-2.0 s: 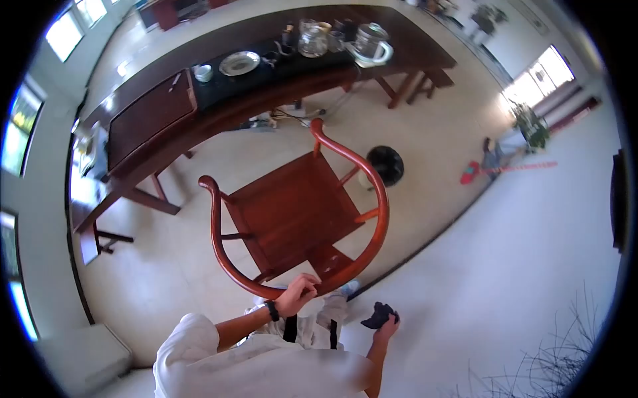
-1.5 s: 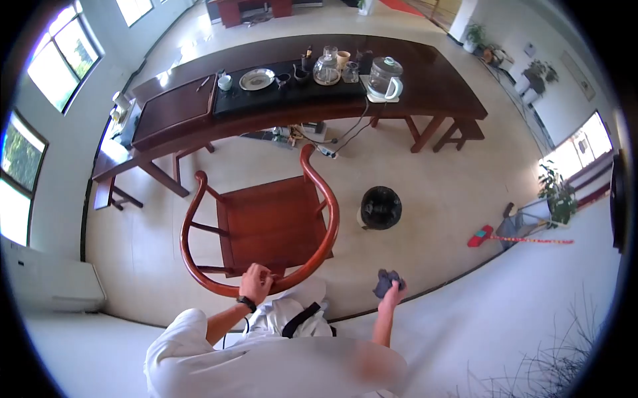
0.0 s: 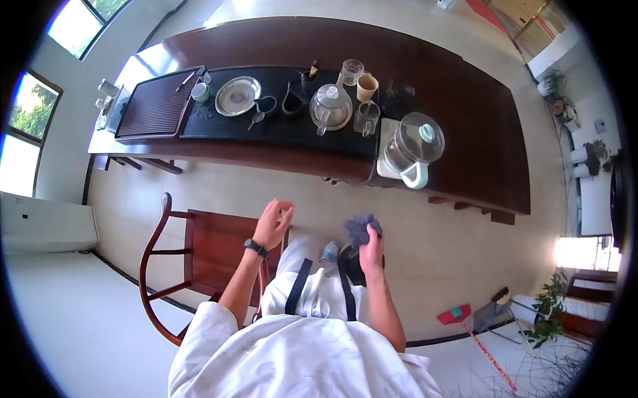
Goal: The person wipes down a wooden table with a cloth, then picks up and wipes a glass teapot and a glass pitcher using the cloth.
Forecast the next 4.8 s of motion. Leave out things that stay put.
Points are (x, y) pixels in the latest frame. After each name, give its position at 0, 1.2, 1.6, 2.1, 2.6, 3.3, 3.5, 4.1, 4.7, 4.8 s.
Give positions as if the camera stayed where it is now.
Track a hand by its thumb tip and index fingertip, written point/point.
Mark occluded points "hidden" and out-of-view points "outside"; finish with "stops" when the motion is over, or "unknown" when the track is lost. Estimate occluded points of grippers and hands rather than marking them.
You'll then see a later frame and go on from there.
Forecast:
dark grey cloth: (361, 230) (314, 119) (342, 118) (336, 82) (334, 77) (339, 85) (331, 74) (334, 78) (336, 82) (334, 84)
left hand: (290, 210)/(289, 208) (317, 115)/(315, 108) (324, 116)/(321, 122) (322, 115)/(319, 122) (321, 113)/(318, 120) (321, 112)/(317, 119) (321, 113)/(317, 120) (315, 111)/(312, 117) (316, 104)/(312, 117) (315, 105)/(309, 116)
right hand: (363, 230)/(365, 222) (312, 125)/(319, 119) (349, 119)/(354, 117) (334, 99)/(335, 80) (339, 92)/(335, 78) (344, 98)/(338, 84) (339, 87)/(332, 73) (340, 94)/(335, 78) (336, 98)/(336, 78) (333, 100)/(334, 81)

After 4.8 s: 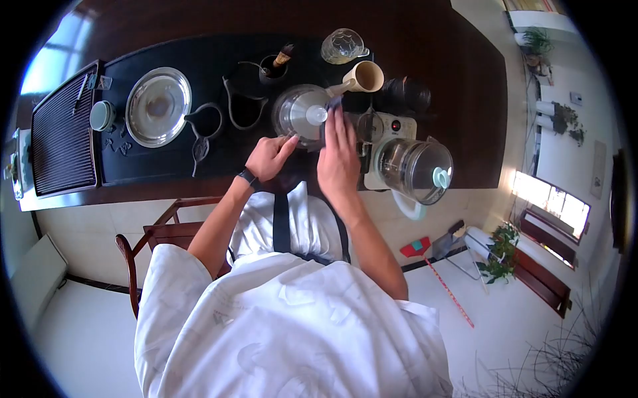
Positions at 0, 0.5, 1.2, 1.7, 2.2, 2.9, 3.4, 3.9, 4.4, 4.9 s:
dark grey cloth: (332, 111) (325, 129) (329, 130) (314, 116) (317, 117) (286, 107) (288, 108) (304, 107) (301, 85) (289, 105)
glass teapot with steel lid: (303, 116) (306, 115) (306, 116) (298, 115) (295, 115) (288, 122) (290, 118) (290, 121) (298, 120) (295, 127)
right hand: (328, 143)/(333, 110) (316, 166)/(313, 138) (326, 154)/(324, 131) (305, 125)/(309, 108) (310, 106)/(322, 105) (305, 126)/(300, 108) (297, 122)/(300, 113) (324, 80)/(329, 80) (311, 111)/(309, 102) (303, 111)/(297, 103)

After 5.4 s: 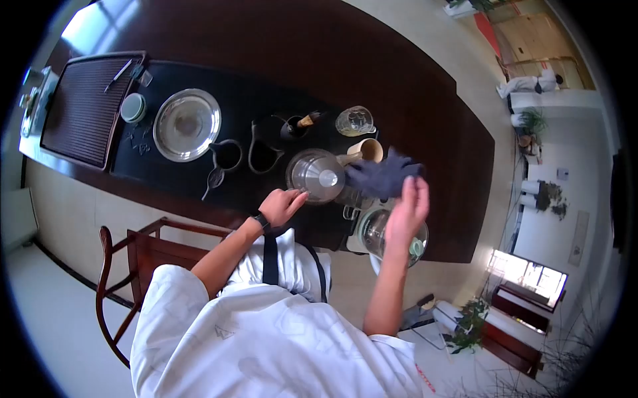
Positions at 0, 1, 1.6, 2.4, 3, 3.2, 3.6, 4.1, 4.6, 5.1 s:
dark grey cloth: (383, 175) (336, 193) (328, 199) (340, 203) (346, 205) (342, 215) (334, 227) (340, 211) (364, 196) (361, 196)
glass teapot with steel lid: (316, 176) (313, 174) (319, 172) (304, 176) (299, 192) (299, 192) (303, 189) (305, 190) (313, 198) (314, 216)
left hand: (305, 195)/(295, 202) (303, 192)/(295, 197) (305, 191)/(299, 197) (287, 193)/(279, 207) (276, 208)/(264, 221) (267, 214)/(262, 224) (254, 203)/(250, 220) (271, 206)/(267, 228) (282, 214)/(270, 232) (264, 217)/(243, 235)
right hand: (413, 179)/(408, 173) (337, 176)/(345, 175) (319, 196)/(327, 199) (354, 195)/(356, 192) (363, 207)/(362, 198) (363, 218)/(363, 210) (350, 227)/(347, 220) (314, 237)/(324, 226) (322, 239)/(348, 209) (370, 196)/(358, 181)

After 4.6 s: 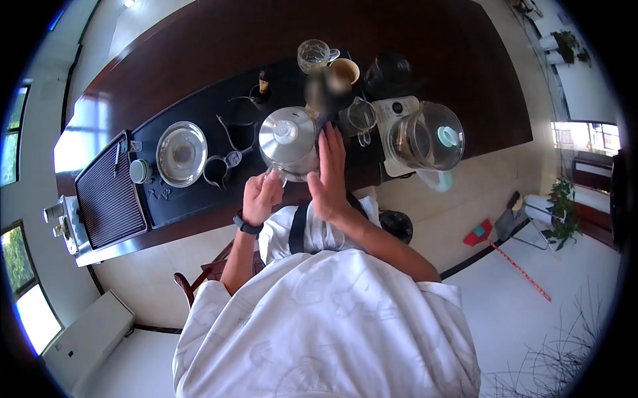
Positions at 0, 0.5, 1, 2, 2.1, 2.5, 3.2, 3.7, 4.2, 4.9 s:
dark grey cloth: (327, 107) (336, 111) (317, 113) (320, 126) (324, 123) (328, 105) (314, 111) (342, 101) (325, 107) (333, 174)
glass teapot with steel lid: (292, 141) (292, 155) (298, 164) (304, 182) (300, 178) (281, 168) (295, 174) (282, 173) (281, 157) (286, 128)
left hand: (270, 171)/(272, 194) (236, 181)/(237, 208) (254, 194)/(249, 218) (251, 215)/(251, 237) (253, 214)/(253, 235) (235, 213)/(237, 233) (268, 217)/(264, 236) (251, 230)/(250, 242) (222, 201)/(235, 222) (264, 172)/(269, 191)
right hand: (310, 172)/(323, 130) (341, 104)/(326, 99) (327, 105)/(316, 101) (332, 97)/(320, 121) (343, 97)/(319, 106) (382, 89)/(341, 64) (300, 114)/(312, 110) (378, 87)/(322, 73) (332, 95)/(293, 100) (351, 152)/(325, 157)

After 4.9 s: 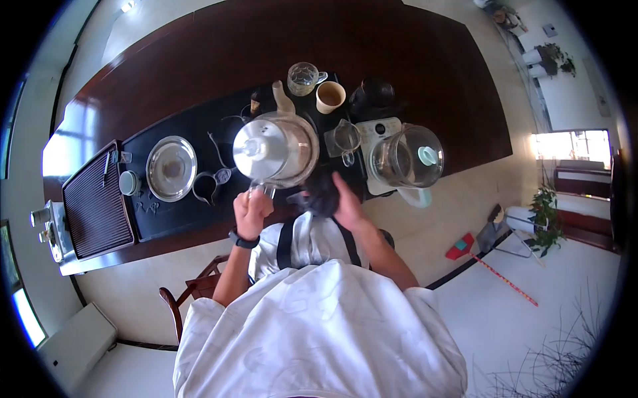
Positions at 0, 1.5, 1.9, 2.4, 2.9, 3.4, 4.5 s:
dark grey cloth: (319, 194) (348, 172) (356, 178) (324, 172) (357, 185) (358, 180) (350, 175)
glass teapot with steel lid: (276, 149) (288, 136) stops
small clear glass pitcher: (343, 139) (320, 162) (330, 176) (332, 168) (321, 160) (340, 172) (337, 165)
left hand: (255, 191)/(259, 209) (323, 202)/(326, 186) (323, 184)/(318, 183) (327, 177)/(323, 179) (357, 199)/(344, 183) (355, 186)/(340, 173) (333, 175)/(336, 174)
right hand: (336, 173)/(312, 177) (343, 162)/(342, 164) (361, 165)/(365, 158) (325, 185)/(325, 164) (346, 187)/(354, 171) (363, 189)/(375, 180) (352, 182)/(356, 169)

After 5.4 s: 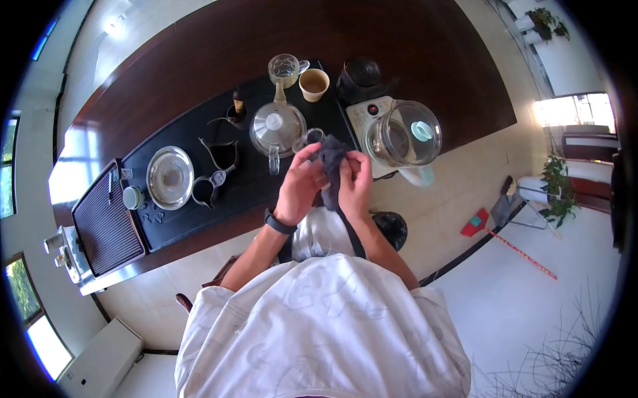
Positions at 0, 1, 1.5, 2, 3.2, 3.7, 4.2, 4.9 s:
dark grey cloth: (332, 165) (334, 165) (368, 156) (348, 141) (356, 173) (344, 175) (360, 156) (335, 161)
small clear glass pitcher: (312, 145) (319, 149) (307, 148) (334, 173) (311, 193) (308, 189) (305, 189) (318, 189)
left hand: (303, 163)/(318, 145) (305, 159)/(315, 144) (322, 175)/(308, 188) (312, 205)/(292, 211) (290, 219)/(268, 218) (303, 223)/(276, 216) (292, 221)/(268, 216) (290, 187)/(280, 203)
right hand: (342, 161)/(346, 154) (329, 173)/(342, 167) (380, 165)/(389, 153) (369, 148)/(361, 139) (362, 182)/(357, 154) (343, 187)/(330, 156) (364, 175)/(366, 143) (333, 165)/(340, 159)

